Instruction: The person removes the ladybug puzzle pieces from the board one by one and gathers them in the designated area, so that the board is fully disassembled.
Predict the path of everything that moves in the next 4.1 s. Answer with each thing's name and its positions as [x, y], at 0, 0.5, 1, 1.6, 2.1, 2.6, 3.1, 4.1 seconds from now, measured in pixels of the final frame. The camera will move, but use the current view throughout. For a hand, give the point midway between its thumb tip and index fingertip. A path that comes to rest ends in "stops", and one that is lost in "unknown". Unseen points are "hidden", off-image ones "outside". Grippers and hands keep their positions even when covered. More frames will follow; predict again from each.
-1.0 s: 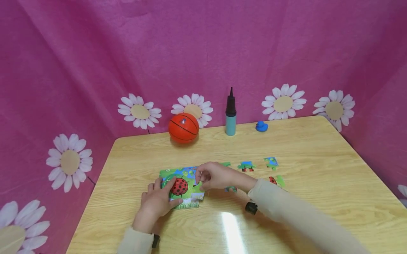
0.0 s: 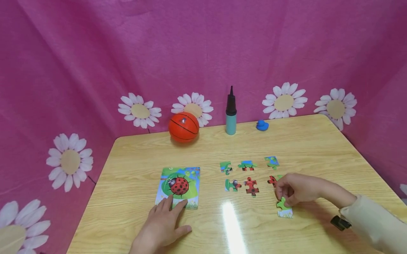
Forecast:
left hand: [191, 210] [191, 210] [191, 209] [190, 208] [188, 208] [184, 209] [180, 208] [180, 205]
right hand: [281, 199] [280, 199] [266, 195] [217, 184] [186, 194] [184, 194] [182, 194] [193, 190]

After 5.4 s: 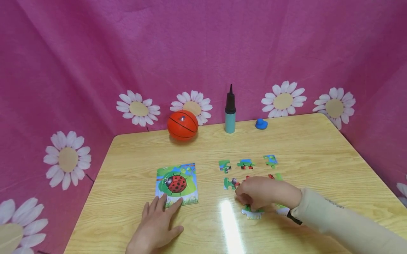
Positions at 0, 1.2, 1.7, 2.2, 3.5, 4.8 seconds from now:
pale blue and green corner puzzle piece: [162, 198] [162, 198] [162, 198] [164, 200] [166, 197] [230, 215]
right hand: [252, 203] [173, 188] [170, 194] [170, 193] [174, 190] [227, 205]

